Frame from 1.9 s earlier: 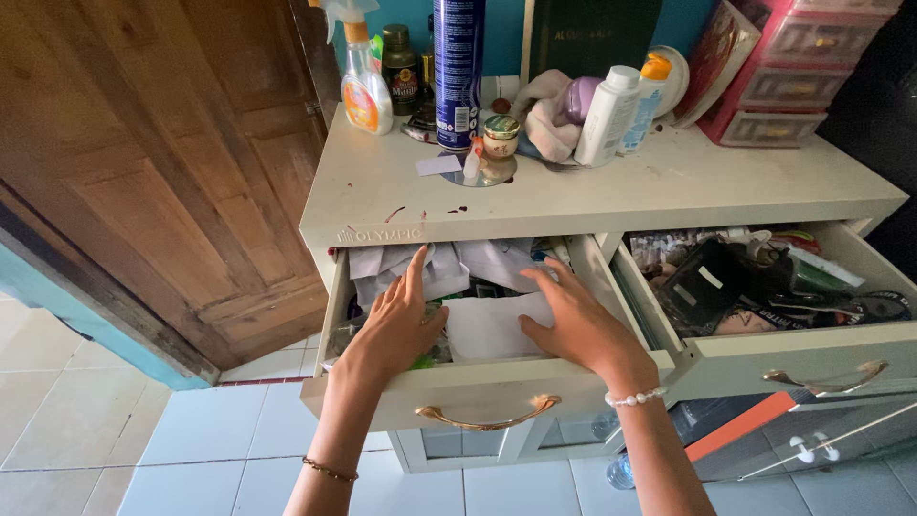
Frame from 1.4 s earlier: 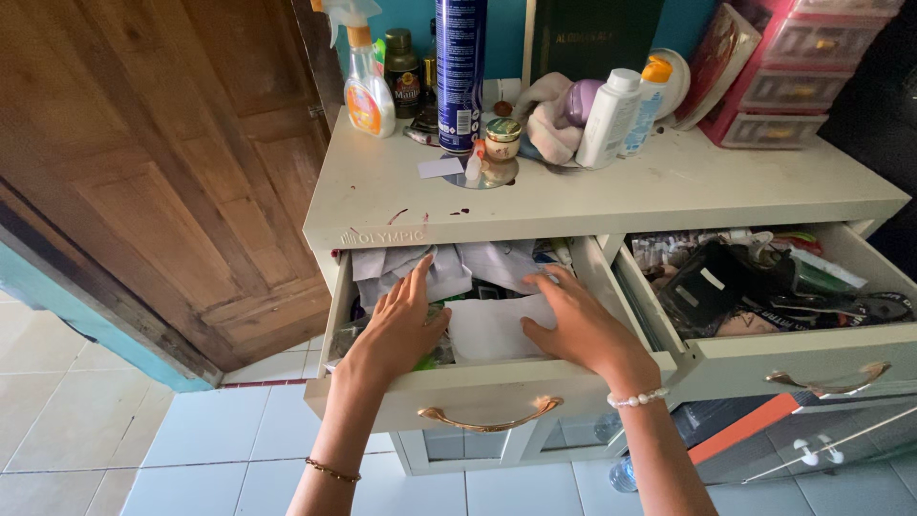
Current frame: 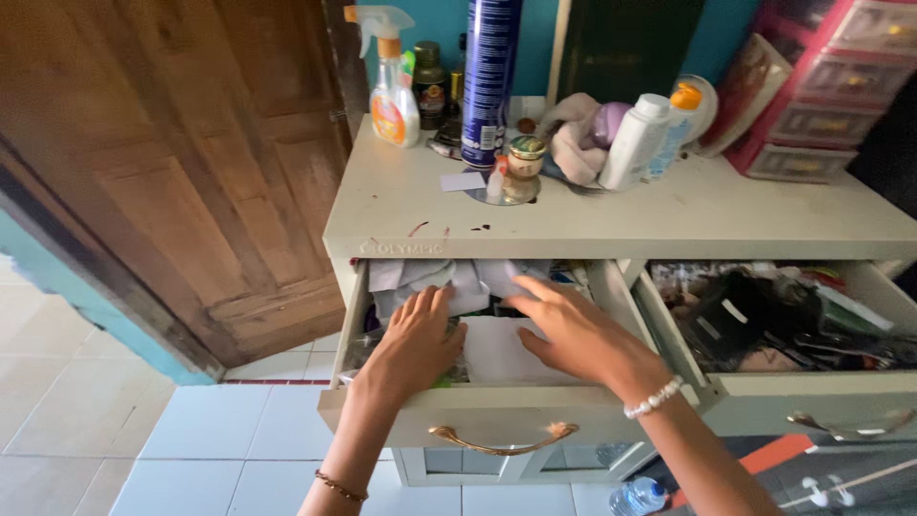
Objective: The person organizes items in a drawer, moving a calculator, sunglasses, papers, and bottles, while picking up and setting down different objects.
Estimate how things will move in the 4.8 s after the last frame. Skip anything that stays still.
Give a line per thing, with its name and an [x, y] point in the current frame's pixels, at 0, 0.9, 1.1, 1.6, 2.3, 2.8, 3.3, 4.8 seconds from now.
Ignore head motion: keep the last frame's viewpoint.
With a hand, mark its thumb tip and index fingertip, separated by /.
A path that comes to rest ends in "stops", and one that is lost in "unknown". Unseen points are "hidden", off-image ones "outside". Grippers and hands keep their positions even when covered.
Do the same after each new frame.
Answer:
white plastic packaging tray: [423, 281] [450, 283] [449, 283] [494, 158] [282, 360] hidden hidden hidden
green and clear plastic wrapper: [449, 373] [449, 373] [449, 373] [449, 373] [449, 373] [449, 373] [452, 202] [389, 456]
crumpled lined paper: [513, 275] [513, 275] [513, 275] [513, 275] [513, 275] [513, 275] [513, 275] [539, 268]
left hand: [464, 328]/[448, 289] [435, 276]/[436, 265] [444, 296]/[446, 270] [389, 256]/[386, 241] [469, 313]/[476, 302] [376, 293]/[397, 274] [420, 318]/[431, 312] [479, 300]/[464, 287]
right hand: [520, 334]/[509, 301] [522, 312]/[470, 249] [503, 329]/[465, 291] [555, 206]/[548, 185] [348, 289]/[298, 232] [485, 377]/[433, 328] [482, 190]/[469, 198] [599, 217]/[583, 225]

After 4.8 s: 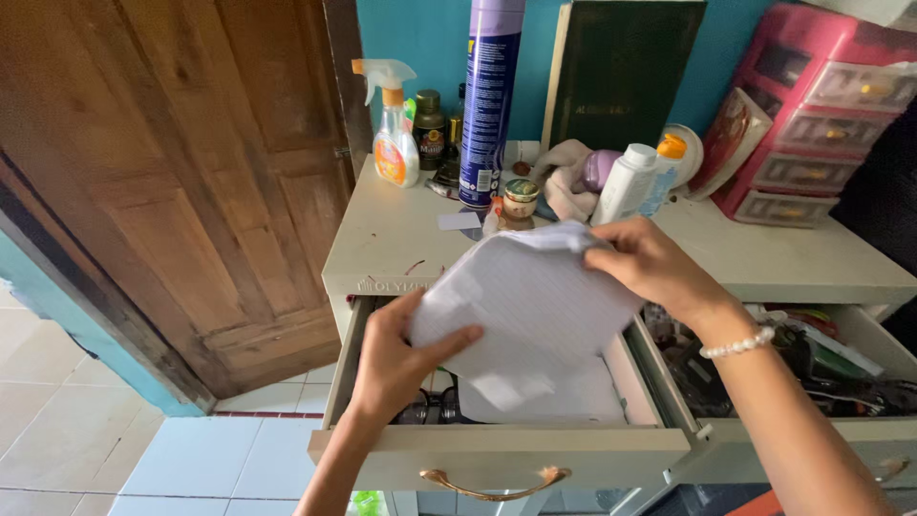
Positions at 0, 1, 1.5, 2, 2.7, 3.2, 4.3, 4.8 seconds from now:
crumpled lined paper: [523, 312] [370, 246] stops
folded white paper with green logo: [559, 397] [559, 397] [525, 371] [486, 113] [483, 220] stops
gray calculator: hidden hidden hidden [546, 375] [554, 380] [495, 236] [436, 229] [436, 229]
left hand: [467, 339]/[453, 326] [380, 272]/[393, 264] [472, 374]/[454, 351] [434, 298]/[441, 290] [504, 392]/[475, 375] [397, 214]/[375, 191] [421, 373]/[438, 340] [438, 340]/[436, 334]
right hand: [584, 261]/[569, 268] [509, 298]/[505, 297] [529, 393]/[523, 348] [552, 161]/[534, 136] [544, 359]/[539, 323] [532, 200]/[530, 226] [475, 244]/[480, 246] [473, 349]/[489, 351]

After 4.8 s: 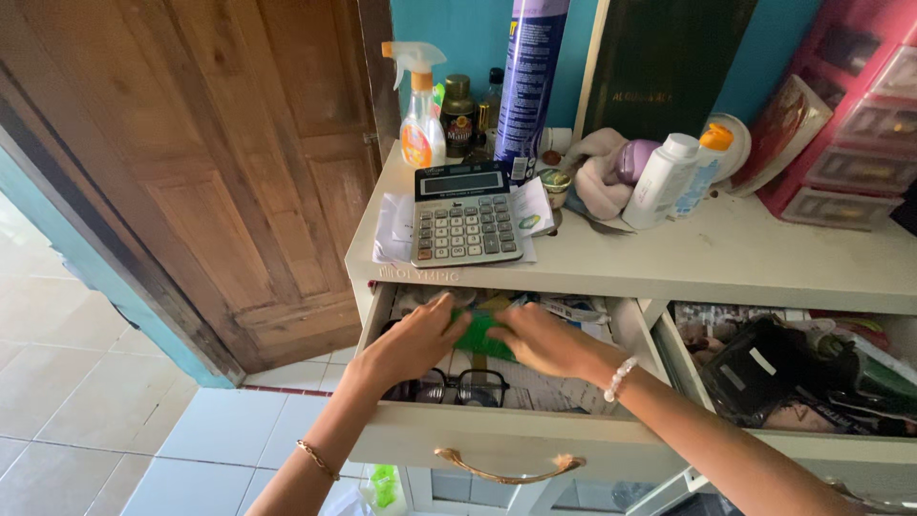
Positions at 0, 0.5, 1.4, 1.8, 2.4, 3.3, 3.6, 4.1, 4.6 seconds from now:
small green box: [480, 334] [472, 347] [528, 264] [617, 208] [624, 209] [629, 217] [633, 218] [630, 229] [637, 230]
black-framed eyeglasses: [458, 387] [466, 386] [470, 305] [552, 201] [570, 212] [610, 233] [601, 231] stops
purple sunglasses: [397, 384] [397, 384] [419, 323] [455, 342] [565, 330] [593, 172] [593, 180] [582, 185] [582, 185]
left hand: [458, 328]/[457, 321] [435, 377]/[442, 371] [402, 346]/[409, 316] [466, 353]/[447, 311] [521, 360]/[535, 307] [602, 194]/[539, 174] [609, 208]/[553, 175] [532, 300]/[517, 307] [506, 369]/[494, 352]
right hand: [493, 338]/[510, 340] [477, 340]/[490, 356] [546, 261]/[520, 247] [614, 217]/[620, 212] [616, 221]/[639, 216] [618, 240]/[620, 217] [606, 241]/[611, 220] [623, 213]/[636, 199] [553, 326]/[513, 308]

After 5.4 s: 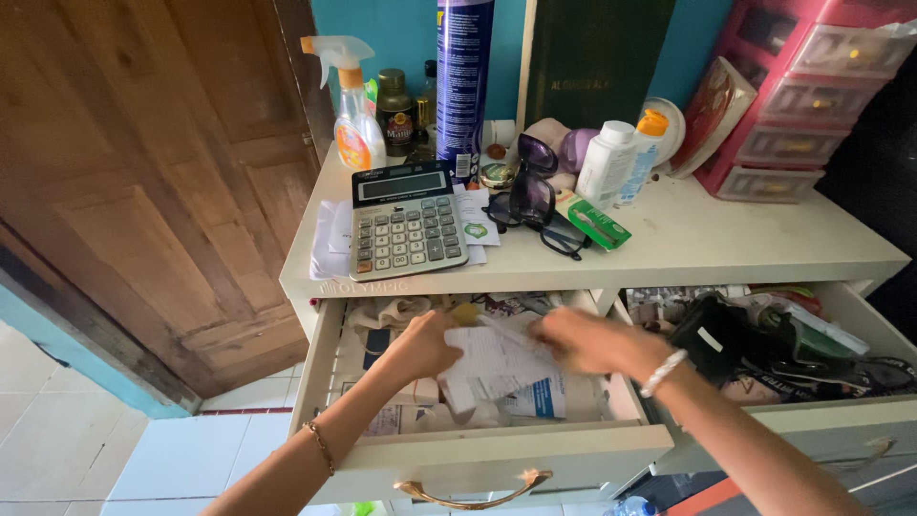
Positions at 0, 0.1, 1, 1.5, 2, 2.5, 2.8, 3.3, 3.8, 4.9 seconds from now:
bunch of receipts and photos: [502, 365] [516, 365] [533, 368] [701, 191] [653, 210] [676, 217] [651, 236] stops
yellow cloth: [461, 312] [461, 312] [461, 312] [461, 312] [461, 312] [461, 312] [482, 373] [525, 304] [535, 274] [715, 207]
light blue card: hidden hidden hidden [483, 349] [475, 342] [482, 332] [495, 331] [536, 290] [589, 236] [663, 200]
left hand: [460, 348]/[460, 327] [457, 365]/[461, 341] [490, 362]/[488, 329] [471, 369]/[463, 326] [466, 381]/[432, 297] [467, 365]/[453, 324] [479, 359]/[478, 309] [466, 330]/[478, 303] [473, 272]/[472, 264] [421, 354]/[424, 346]
right hand: [557, 352]/[534, 340] [566, 342]/[554, 344] [536, 364]/[531, 328] [705, 181]/[706, 194] [728, 167]/[741, 181] [646, 186]/[645, 184] [683, 148]/[674, 154] [567, 322]/[565, 300] [584, 261]/[591, 242] [617, 232]/[692, 202]

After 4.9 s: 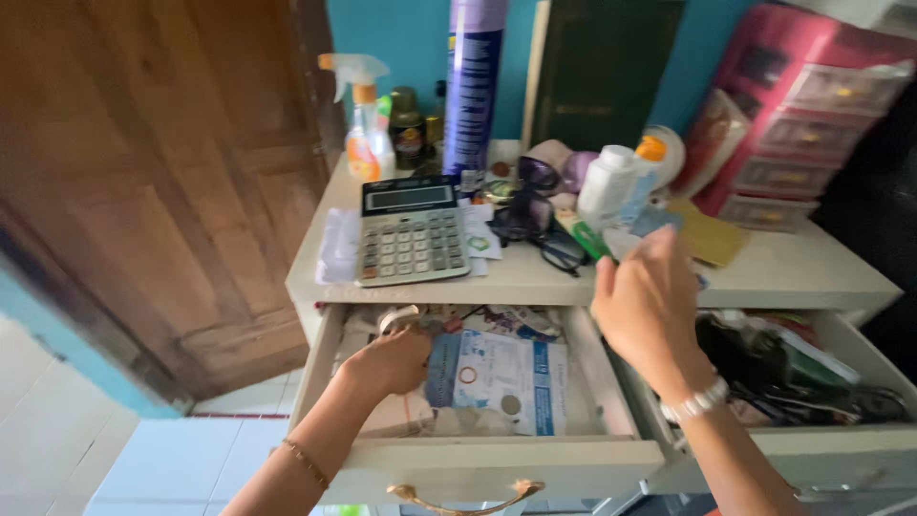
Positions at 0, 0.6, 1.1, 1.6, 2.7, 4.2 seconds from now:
beige cloth: [397, 321] [393, 318] [409, 314] [464, 333] hidden hidden
left hand: [418, 368]/[421, 360] [389, 375]/[402, 362] [397, 363]/[406, 347] [430, 361]/[422, 311] [371, 334]/[353, 326] [455, 353]/[447, 324]
right hand: [608, 251]/[678, 225] [446, 327]/[447, 310] [468, 323]/[456, 302] [480, 319]/[477, 323] [456, 342]/[463, 339] [490, 376]/[479, 370]

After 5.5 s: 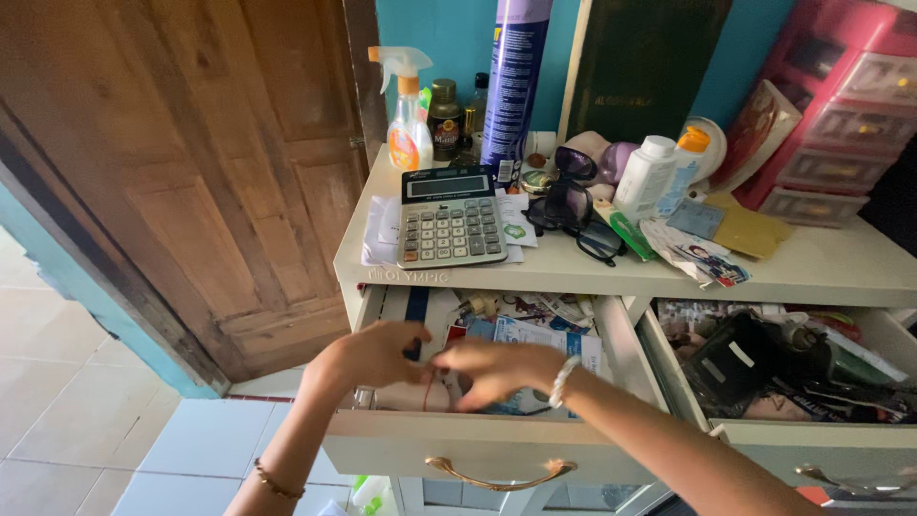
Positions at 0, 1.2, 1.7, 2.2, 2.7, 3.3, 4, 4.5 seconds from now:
white sunscreen bottle: [418, 393] [490, 322] [505, 324] [506, 323] [509, 323] [573, 230] [559, 228] [559, 228]
left hand: [431, 374]/[426, 336] [497, 382]/[494, 307] [526, 389]/[502, 304] [530, 389]/[501, 305] [530, 384]/[500, 308] [524, 372]/[504, 309] [480, 414]/[467, 357] [482, 384]/[470, 325]
right hand: [458, 409]/[433, 375] [490, 267]/[516, 299] [485, 265]/[521, 297] [483, 264]/[511, 300] [492, 276]/[503, 298] [587, 227]/[582, 214] [573, 241]/[609, 216] [526, 406]/[519, 308]

